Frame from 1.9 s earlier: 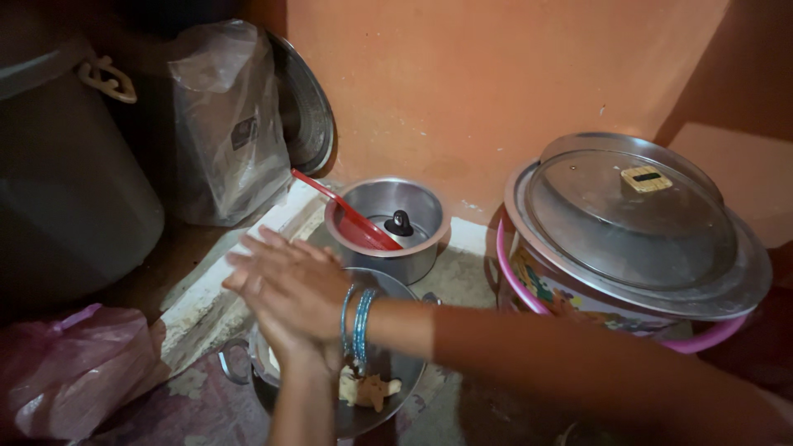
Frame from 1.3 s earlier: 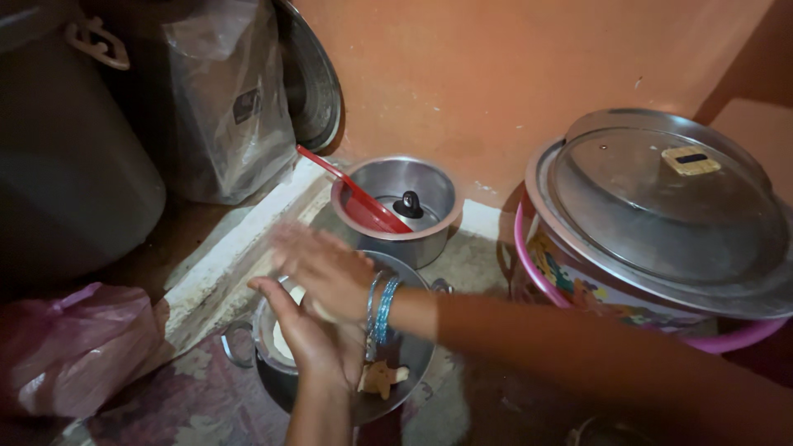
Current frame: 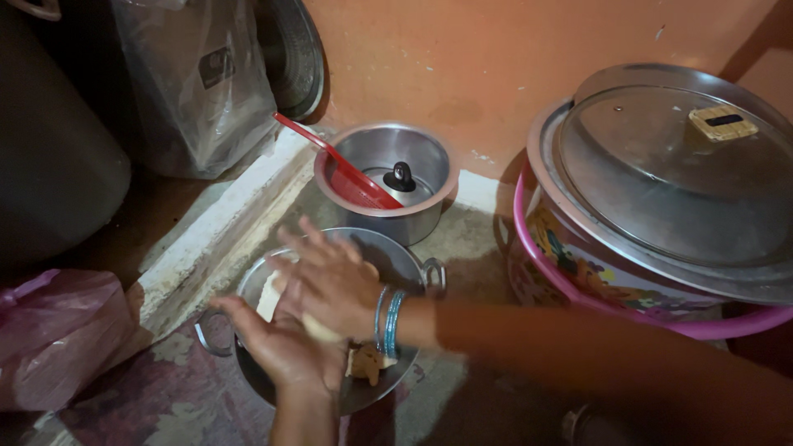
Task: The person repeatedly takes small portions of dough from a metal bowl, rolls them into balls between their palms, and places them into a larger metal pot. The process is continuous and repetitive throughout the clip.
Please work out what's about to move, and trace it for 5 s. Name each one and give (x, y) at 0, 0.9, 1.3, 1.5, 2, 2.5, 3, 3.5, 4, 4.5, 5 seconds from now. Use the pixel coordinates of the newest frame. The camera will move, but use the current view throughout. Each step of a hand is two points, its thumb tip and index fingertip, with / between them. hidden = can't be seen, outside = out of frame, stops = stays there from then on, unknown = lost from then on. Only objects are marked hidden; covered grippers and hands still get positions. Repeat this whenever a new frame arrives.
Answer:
small beige dough ball: (322, 326) (335, 304) (326, 306) (322, 307) (297, 338) (298, 350) (301, 352) (301, 352) (303, 350) (310, 342) (316, 335)
left hand: (215, 305)/(302, 257) (236, 292)/(314, 247) (239, 285)/(287, 245) (226, 295)/(301, 255) (225, 323)/(286, 295) (226, 335)/(287, 302) (219, 341)/(293, 299) (214, 341)/(295, 297) (214, 339)/(293, 293) (242, 322)/(310, 273) (218, 329)/(281, 297)
right hand: (280, 286)/(267, 258) (281, 260)/(268, 240) (269, 303)/(248, 267) (287, 264)/(272, 256) (352, 290)/(352, 286) (362, 306)/(347, 289) (364, 303)/(350, 293) (351, 272)/(354, 277) (309, 342)/(297, 332) (278, 347)/(266, 303) (307, 350)/(286, 324)

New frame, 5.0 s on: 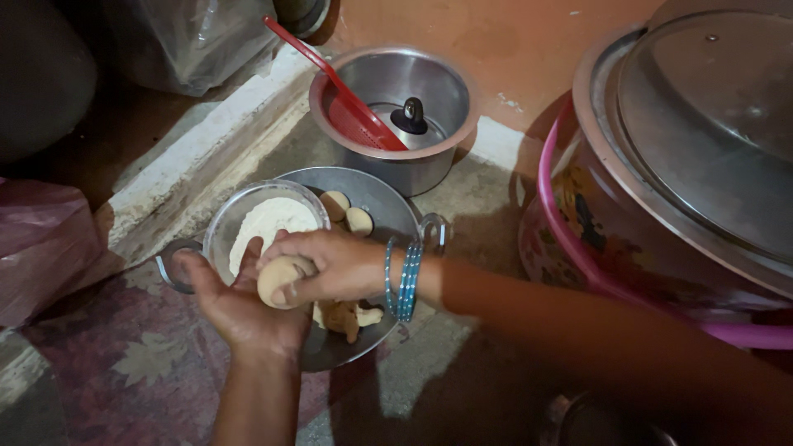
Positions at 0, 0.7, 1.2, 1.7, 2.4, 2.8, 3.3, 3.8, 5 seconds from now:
small beige dough ball: (283, 282) (365, 258) (366, 254) stops
larger beige dough portion: (338, 317) (338, 317) (338, 317) (338, 317) (330, 307) (326, 303) (303, 300) (268, 300) (265, 262)
ragged dough scrap: (368, 316) (368, 316) (368, 316) hidden hidden (363, 306) (336, 283) (329, 305) (329, 305)
left hand: (178, 262)/(262, 237) (248, 276)/(270, 265) (244, 282)/(265, 271) (250, 287)/(268, 279) (240, 294)/(272, 288) (232, 294)/(266, 290) (287, 288)/(300, 282) (253, 291)/(260, 284) (193, 272)/(218, 269)
right hand: (279, 298)/(263, 268) (371, 271)/(364, 244) (349, 287)/(358, 274) (354, 324)/(359, 299) (359, 329)/(351, 300) (348, 315)/(356, 294) (317, 291)/(313, 271) (329, 301)/(319, 289) (296, 261)/(275, 254)

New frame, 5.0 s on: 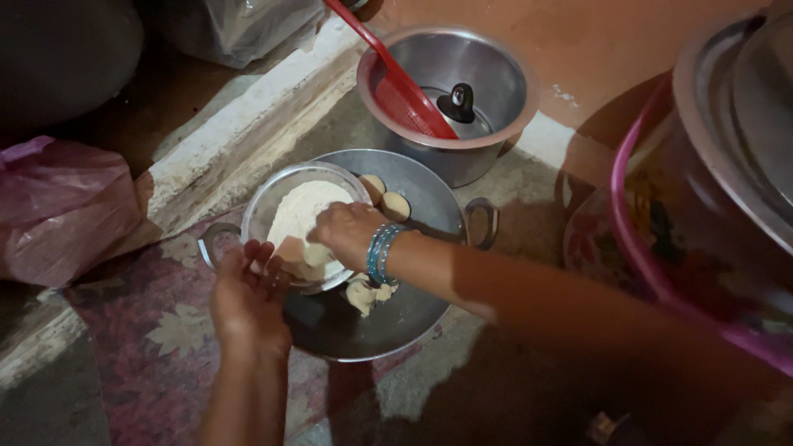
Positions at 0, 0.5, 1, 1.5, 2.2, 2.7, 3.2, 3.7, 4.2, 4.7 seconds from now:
larger beige dough portion: (317, 253) (323, 258) hidden hidden (342, 242) (350, 247) (333, 250) (330, 264) (327, 277) (334, 280)
left hand: (231, 251)/(256, 249) (200, 223)/(255, 218) (269, 217)/(300, 194) (180, 223)/(234, 195) (294, 236)/(318, 207) (296, 232)/(310, 197) (210, 239)/(256, 205) (287, 225)/(299, 198) (242, 203)/(277, 185) (211, 218)/(206, 186)
right hand: (333, 246)/(312, 237) (332, 265)/(294, 238) (297, 194)/(296, 206) (296, 227)/(282, 218) (293, 155)/(280, 174) (315, 164)/(298, 185) (332, 184)/(265, 200) (293, 209)/(287, 162) (298, 209)/(289, 183) (335, 188)/(277, 207)

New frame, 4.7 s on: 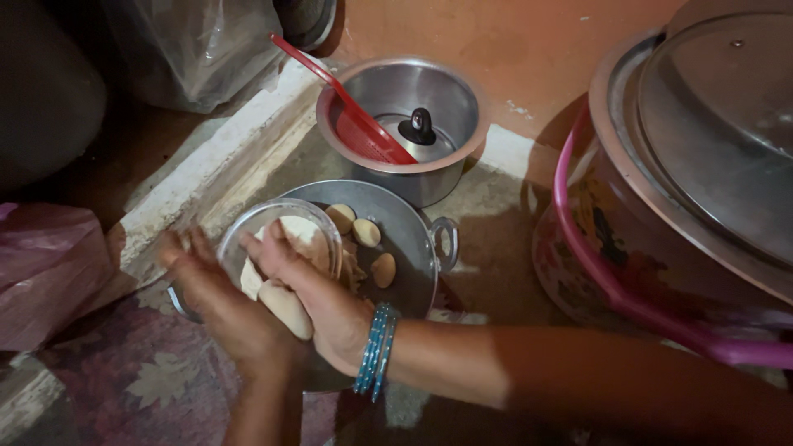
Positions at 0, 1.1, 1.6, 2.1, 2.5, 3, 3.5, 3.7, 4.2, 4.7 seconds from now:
larger beige dough portion: (286, 310) (291, 312) (287, 300) (283, 289) (284, 300) (308, 306) (307, 296) (306, 292) (309, 311) (297, 306)
left hand: (167, 264)/(169, 234) (200, 267)/(243, 244) (272, 255)/(243, 229) (223, 257)/(208, 235) (259, 264)/(263, 244) (245, 263)/(291, 230) (216, 287)/(272, 246) (263, 272)/(289, 251) (234, 278)/(272, 264) (221, 289)/(266, 250)
right hand: (285, 224)/(240, 246) (246, 265)/(230, 248) (278, 234)/(272, 252) (283, 271)/(282, 282) (256, 277)/(255, 243) (275, 223)/(261, 222) (249, 278)/(240, 248) (275, 215)/(264, 220) (292, 216)/(272, 225) (251, 263)/(243, 243)

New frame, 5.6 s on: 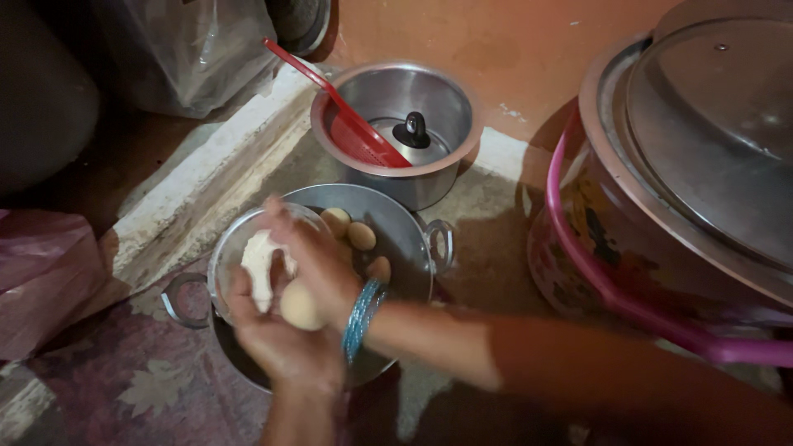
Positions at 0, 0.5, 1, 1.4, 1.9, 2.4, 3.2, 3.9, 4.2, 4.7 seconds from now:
larger beige dough portion: (302, 305) (278, 313) (290, 319) (288, 332) (285, 350) (290, 347) (301, 280) (303, 314) (314, 309) hidden
left hand: (231, 275)/(278, 239) (191, 268)/(270, 243) (195, 276)/(257, 237) (204, 282)/(222, 238) (203, 281)/(242, 244) (198, 286)/(238, 235) (225, 278)/(295, 242) (206, 291)/(286, 241) (214, 285)/(276, 230) (218, 291)/(276, 250)
right hand: (279, 214)/(268, 220) (246, 286)/(223, 256) (243, 258)/(209, 225) (238, 286)/(200, 245) (238, 291)/(206, 258) (242, 297)/(221, 253) (296, 218)/(283, 215) (289, 223)/(264, 223) (268, 250)/(255, 225) (258, 269)/(242, 238)

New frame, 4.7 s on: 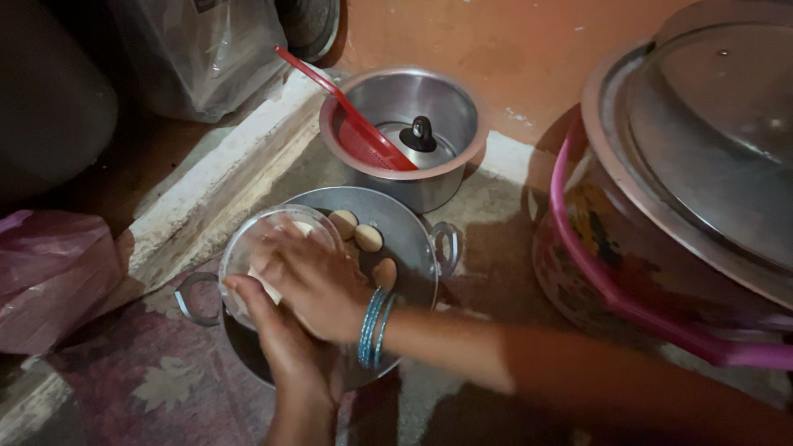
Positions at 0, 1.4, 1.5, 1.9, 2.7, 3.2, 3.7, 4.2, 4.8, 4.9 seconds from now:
larger beige dough portion: hidden hidden hidden hidden (319, 314) (302, 308) (287, 302) (360, 239) hidden hidden
left hand: (226, 289)/(282, 249) (211, 294)/(279, 252) (221, 296)/(272, 254) (212, 298)/(281, 256) (216, 294)/(296, 247) (231, 289)/(284, 246) (173, 296)/(255, 238) (254, 274)/(290, 263) (251, 291)/(268, 282) (251, 293)/(266, 284)
right hand: (265, 268)/(249, 238) (277, 297)/(253, 272) (269, 297)/(244, 272) (276, 294)/(251, 265) (284, 266)/(257, 241) (269, 308)/(246, 250) (281, 304)/(269, 281) (348, 226)/(345, 218) (376, 213)/(367, 196) (379, 213)/(367, 203)

